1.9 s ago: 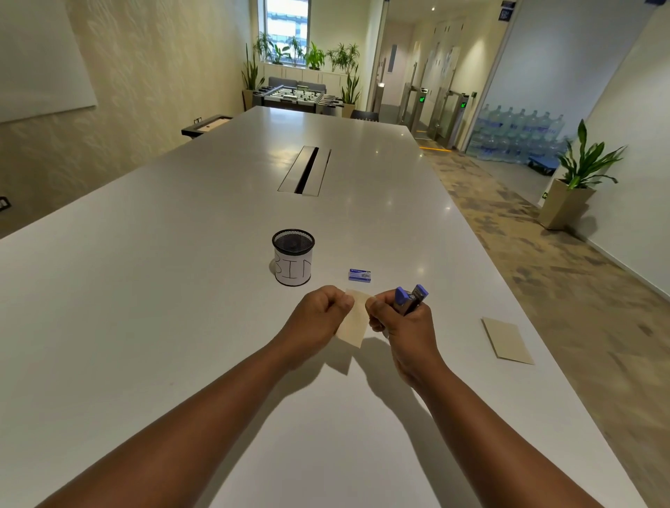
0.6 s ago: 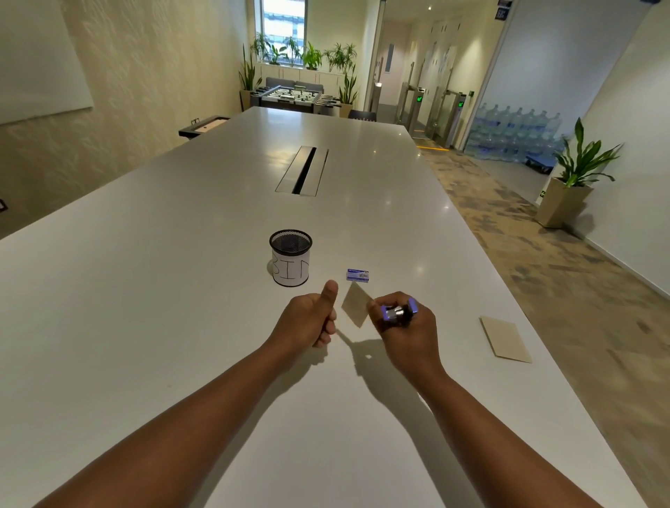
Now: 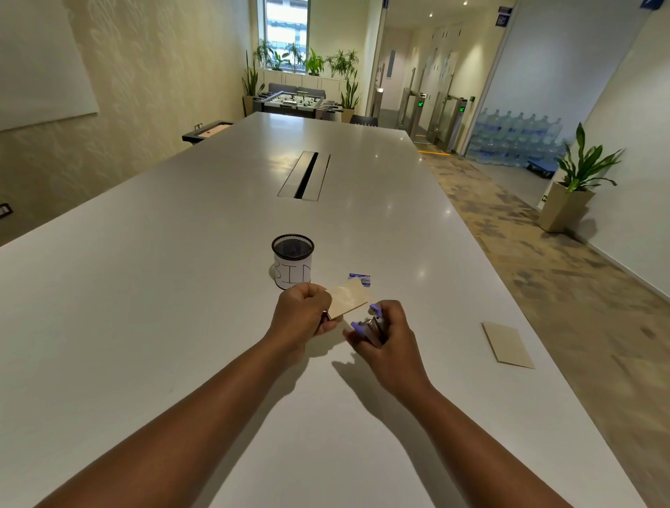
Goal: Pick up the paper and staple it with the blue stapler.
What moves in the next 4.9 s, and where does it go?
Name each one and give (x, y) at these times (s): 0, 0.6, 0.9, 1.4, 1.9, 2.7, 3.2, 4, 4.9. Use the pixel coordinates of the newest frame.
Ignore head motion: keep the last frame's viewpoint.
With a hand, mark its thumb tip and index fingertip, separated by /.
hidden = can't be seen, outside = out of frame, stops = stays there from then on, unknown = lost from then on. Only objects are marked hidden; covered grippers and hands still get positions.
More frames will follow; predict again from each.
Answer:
small folded beige paper: (345, 299) (354, 295) (359, 299) (361, 304) (360, 304) (355, 302) (357, 302) (330, 297) (323, 287)
blue stapler: (370, 326) (362, 335) (364, 333) (364, 333) (365, 333) (361, 335) (362, 338) (364, 339) (347, 315)
left hand: (326, 300)/(329, 297) (336, 297)/(341, 282) (343, 302)/(349, 286) (345, 305)/(350, 289) (343, 306)/(349, 290) (364, 302)/(367, 298) (361, 301)/(367, 302) (330, 298)/(323, 290) (326, 290)/(320, 283)
right hand: (347, 332)/(366, 316) (351, 310)/(348, 309) (355, 307)/(353, 299) (354, 305)/(351, 300) (353, 306)/(351, 303) (351, 306)/(347, 302) (351, 308)/(351, 303) (355, 329)/(359, 325) (340, 307)/(358, 312)

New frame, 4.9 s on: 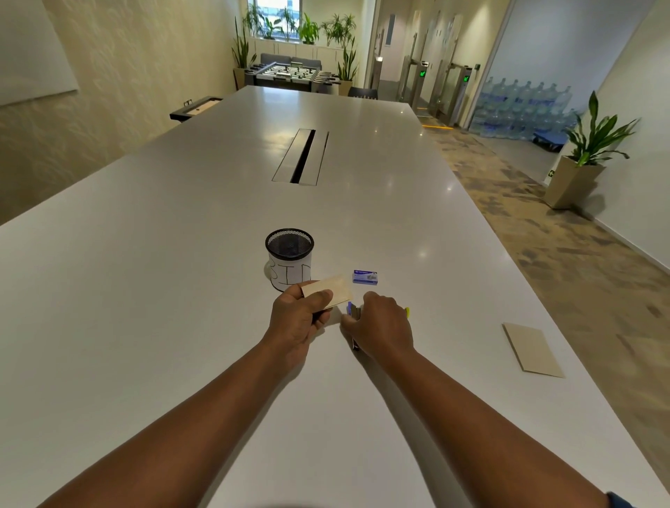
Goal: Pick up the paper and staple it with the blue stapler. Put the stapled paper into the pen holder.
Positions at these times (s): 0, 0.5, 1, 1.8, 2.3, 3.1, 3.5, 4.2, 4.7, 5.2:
small folded beige paper: (326, 291) (352, 282) (372, 280) (375, 291) (366, 298) (369, 299) (370, 296) (373, 289) (359, 291) (323, 237)
left hand: (329, 295)/(322, 286) (344, 287)/(347, 278) (339, 287)/(359, 273) (365, 301)/(355, 287) (367, 287)/(357, 291) (372, 292)/(361, 290) (369, 295)/(361, 289) (356, 299)/(357, 282) (336, 313)/(327, 294) (291, 312)/(289, 320)
right hand: (345, 312)/(365, 318) (396, 274)/(380, 287) (400, 292)/(395, 274) (396, 301)/(391, 288) (389, 305)/(384, 293) (393, 304)/(387, 292) (392, 302)/(387, 290) (395, 294)/(391, 285) (385, 297)/(382, 289) (346, 237)/(330, 235)

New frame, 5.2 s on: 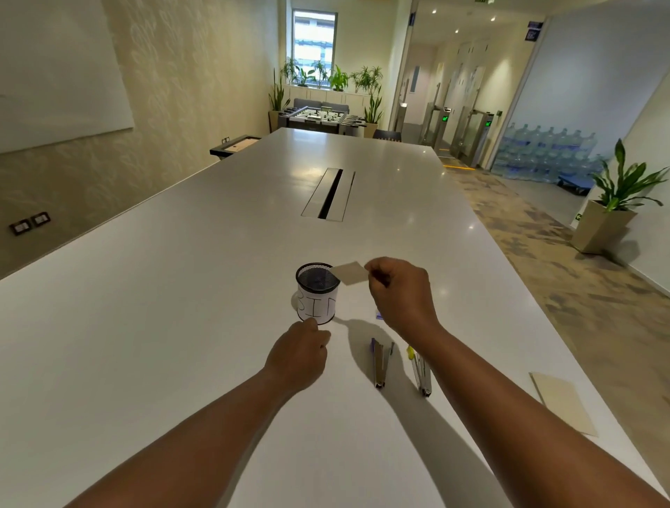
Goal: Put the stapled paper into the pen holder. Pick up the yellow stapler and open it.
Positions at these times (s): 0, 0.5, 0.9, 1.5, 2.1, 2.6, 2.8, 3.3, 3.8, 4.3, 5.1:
small folded beige paper: (351, 273) (320, 280) stops
yellow stapler: (421, 370) (421, 370) (421, 370) (421, 370) (425, 366) (437, 369) (447, 363) (455, 380) (459, 400) (449, 402) (440, 407)
left hand: (316, 344)/(314, 352) (318, 338)/(318, 343) (319, 339)/(314, 347) (320, 339)/(318, 349) (382, 363)/(392, 361) (420, 395)/(439, 377) (445, 376)/(436, 347) (454, 365)/(462, 380) (445, 363)/(450, 389) (430, 353)/(445, 370) (427, 364)/(430, 349)
right hand: (374, 275)/(359, 272) (338, 274)/(327, 277) (351, 279)/(339, 274) (393, 312)/(383, 302) (424, 375)/(439, 356) (436, 385)/(441, 387) (445, 386)/(455, 379) (460, 372)/(450, 381) (461, 375)/(457, 395) (473, 399)/(475, 404) (458, 425)/(462, 427)

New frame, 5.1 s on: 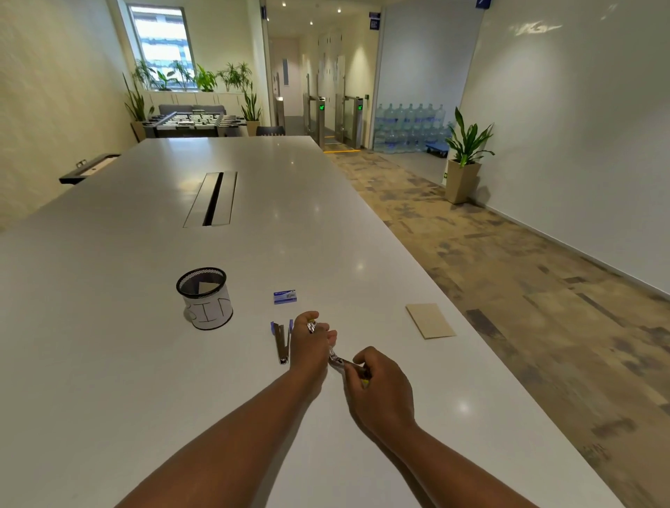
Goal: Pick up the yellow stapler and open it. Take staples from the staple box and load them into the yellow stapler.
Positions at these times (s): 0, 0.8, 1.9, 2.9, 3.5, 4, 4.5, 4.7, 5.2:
left hand: (322, 328)/(321, 314) (324, 323)/(321, 333) (320, 317)/(322, 321) (315, 307)/(315, 303) (290, 302)/(284, 297) (294, 301)/(292, 294) (291, 302)/(288, 292) stops
right hand: (349, 366)/(354, 366) (343, 372)/(344, 371) (317, 348)/(325, 330) (334, 321)/(331, 320) (322, 296)/(318, 288) (299, 299)/(300, 287) (300, 297)/(300, 287) (307, 291)/(301, 289) (307, 292)/(312, 300)

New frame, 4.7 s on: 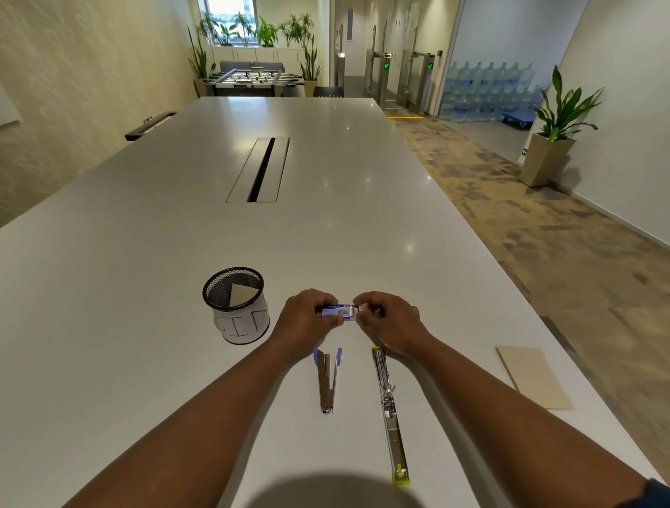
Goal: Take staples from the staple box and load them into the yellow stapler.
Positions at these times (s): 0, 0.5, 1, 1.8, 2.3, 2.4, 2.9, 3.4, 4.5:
right hand: (363, 308)/(355, 303) (362, 307)/(368, 320) (354, 305)/(366, 318) (363, 306)/(351, 305) (361, 312)/(358, 314) (362, 316)/(361, 317) (364, 332)/(361, 313) (368, 324)/(360, 321) (362, 309)/(355, 302)

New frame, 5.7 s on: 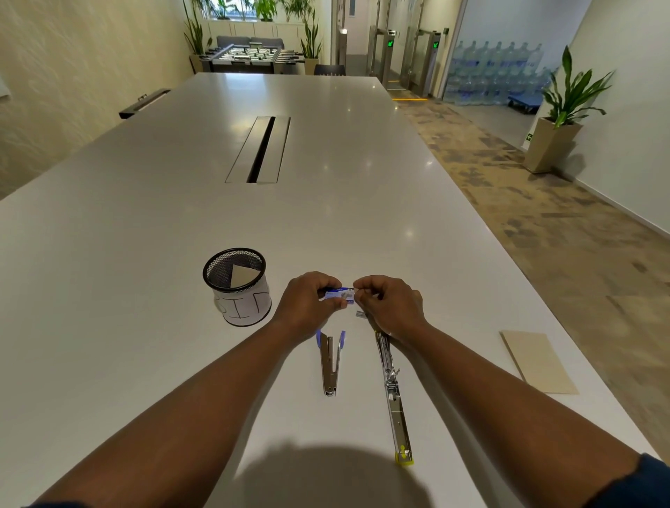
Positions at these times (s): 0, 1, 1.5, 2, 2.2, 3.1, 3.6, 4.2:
strip of metal staples: (361, 314) (361, 312) (378, 306) (396, 339) (392, 337) (386, 351) (386, 355) hidden
left hand: (345, 302)/(341, 286) (344, 303)/(339, 286) (341, 295)/(339, 286) (395, 346)/(405, 338) (390, 336)/(397, 340) (385, 347)/(389, 347) (384, 353)/(391, 353) (385, 363)/(383, 332)
right hand: (360, 287)/(355, 284) (360, 316)/(366, 317) (381, 316)/(383, 319) (400, 348)/(393, 352) (410, 350)/(402, 356) (395, 386)/(392, 384) (393, 384)/(391, 383) (393, 385)/(394, 387)

